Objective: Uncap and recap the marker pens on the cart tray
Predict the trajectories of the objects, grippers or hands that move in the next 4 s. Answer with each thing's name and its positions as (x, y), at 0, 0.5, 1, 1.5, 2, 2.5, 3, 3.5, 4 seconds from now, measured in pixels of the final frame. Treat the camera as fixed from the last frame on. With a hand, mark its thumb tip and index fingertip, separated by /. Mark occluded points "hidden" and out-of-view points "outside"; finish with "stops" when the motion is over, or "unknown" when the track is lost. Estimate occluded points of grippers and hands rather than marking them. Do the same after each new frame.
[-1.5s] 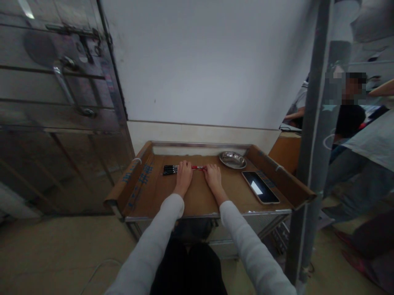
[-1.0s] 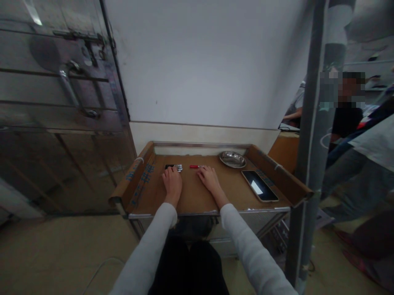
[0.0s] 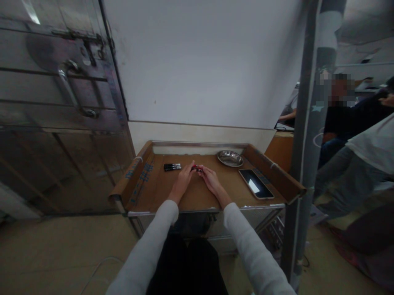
black marker pen: (172, 167) (172, 167) (172, 167) (172, 167) (172, 167) (173, 167) (179, 169) (194, 169) (196, 169)
left hand: (194, 171)/(197, 164) (189, 167)/(189, 164) (195, 175)/(196, 173) (196, 174)/(197, 172) (191, 170)/(191, 169) (179, 171)/(179, 167) (186, 173)/(184, 171) (191, 170)/(190, 163) (191, 170)/(194, 166)

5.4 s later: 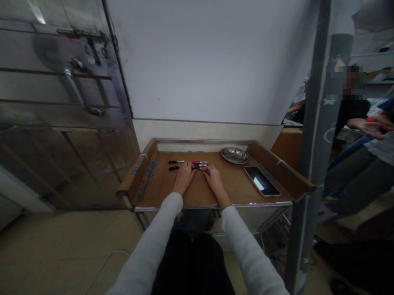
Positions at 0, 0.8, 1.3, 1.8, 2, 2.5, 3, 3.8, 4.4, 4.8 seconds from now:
black marker pen: (175, 168) (178, 166) (198, 167) (199, 167) (197, 164) (200, 171) stops
black marker pen: (176, 162) (176, 162) (176, 162) (176, 162) (176, 162) (176, 162) (176, 162) (176, 162) (178, 164) (201, 169)
left hand: (194, 170)/(194, 169) (178, 169)/(176, 169) (199, 170)/(198, 166) (196, 168)/(197, 163) (193, 166)/(194, 163) (194, 174)/(200, 172) (194, 172)/(197, 171) (194, 171)/(196, 171) (182, 163)/(181, 164) (202, 173)/(202, 169)
right hand: (204, 171)/(201, 171) (204, 170)/(202, 169) (204, 168)/(202, 169) (206, 168)/(204, 167) (207, 168)/(205, 167) (208, 168)/(209, 167) (201, 176)/(197, 173) (205, 171)/(204, 170) (211, 169)/(208, 169) (207, 164)/(203, 165)

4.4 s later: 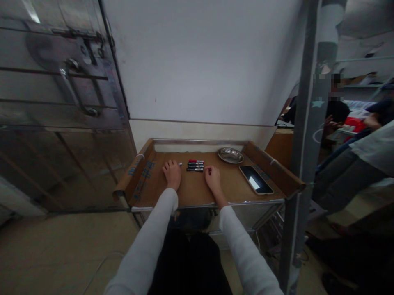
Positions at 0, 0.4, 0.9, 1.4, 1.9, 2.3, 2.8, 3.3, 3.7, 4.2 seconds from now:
black marker pen: (175, 164) (198, 169) (199, 167) (197, 166) (196, 171) stops
left hand: (179, 163)/(178, 164) (198, 173)/(199, 169) (197, 170)/(199, 163) (195, 169)/(197, 164) (194, 174)/(194, 172) (189, 173)/(194, 172) (192, 173)/(193, 171) (173, 171)/(174, 169) (173, 172)/(175, 170) (191, 182)/(191, 179)
right hand: (208, 169)/(204, 169) (203, 164)/(200, 165) (203, 166)/(200, 165) (204, 166)/(202, 165) (206, 166)/(207, 164) (195, 176)/(193, 174) (201, 172)/(200, 172) (212, 172)/(212, 170) (212, 172)/(212, 170) (204, 174)/(201, 172)

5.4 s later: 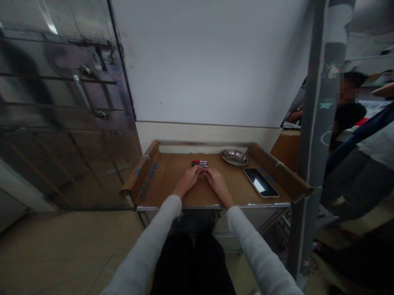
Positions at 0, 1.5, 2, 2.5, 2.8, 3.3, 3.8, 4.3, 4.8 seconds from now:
black marker pen: hidden (201, 171) (200, 170) (201, 169) (201, 169) (200, 171) (200, 170) (200, 170) (177, 167)
black marker pen: (201, 170) (177, 165) stops
left hand: (199, 172)/(203, 170) (194, 173)/(196, 171) (198, 174)/(199, 174) (199, 172)/(201, 173) (201, 172)/(201, 168) (202, 174)/(201, 172) (201, 173)/(201, 172) (200, 172)/(200, 170) (183, 166)/(183, 166)

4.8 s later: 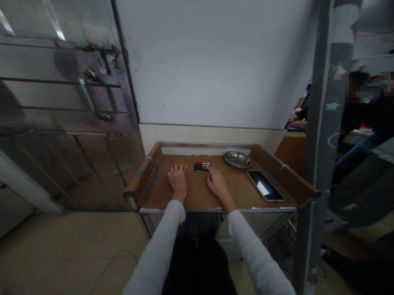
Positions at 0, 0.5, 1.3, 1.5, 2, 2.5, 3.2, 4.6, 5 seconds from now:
black marker pen: (201, 169) (201, 169) (203, 169) (203, 168) (204, 169) (203, 171) (183, 169) stops
left hand: (186, 168)/(186, 168) (185, 168)/(185, 167) (200, 172)/(201, 172) (201, 172)/(203, 173) (203, 173)/(204, 168) (203, 172)/(204, 171) (185, 170)/(187, 168) (201, 168)/(201, 169) (205, 170)/(204, 166)
right hand: (209, 176)/(206, 166) (211, 174)/(208, 169) (208, 172)/(208, 172) (208, 172)/(207, 172) (214, 171)/(213, 171) (210, 173)/(208, 168) (211, 172)/(209, 167) (206, 169)/(203, 168) (213, 169)/(212, 168)

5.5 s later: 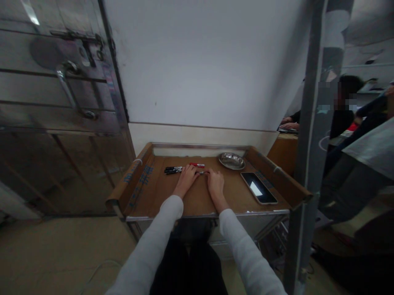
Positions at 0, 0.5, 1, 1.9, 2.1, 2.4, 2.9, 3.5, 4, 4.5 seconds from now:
red marker pen: (197, 165) (197, 165) (197, 165) (197, 165) (197, 165) (197, 166) (198, 167) (196, 175) (172, 177) (175, 177)
black marker pen: (198, 172) (195, 169) (176, 173) stops
left hand: (199, 174)/(198, 172) (195, 172)/(195, 169) (176, 174)/(178, 172) (196, 174)/(198, 174) (197, 172)/(199, 173) (198, 171)/(202, 170) (199, 171)/(200, 167) (195, 176)/(198, 175) (178, 178)/(184, 174) (191, 183)/(194, 184)
right hand: (208, 173)/(207, 173) (202, 177)/(200, 162) (205, 173)/(202, 167) (203, 173)/(202, 173) (203, 173)/(201, 173) (202, 173)/(200, 172) (206, 175)/(204, 175) (202, 179)/(199, 169) (206, 180)/(205, 176) (207, 183)/(207, 178)

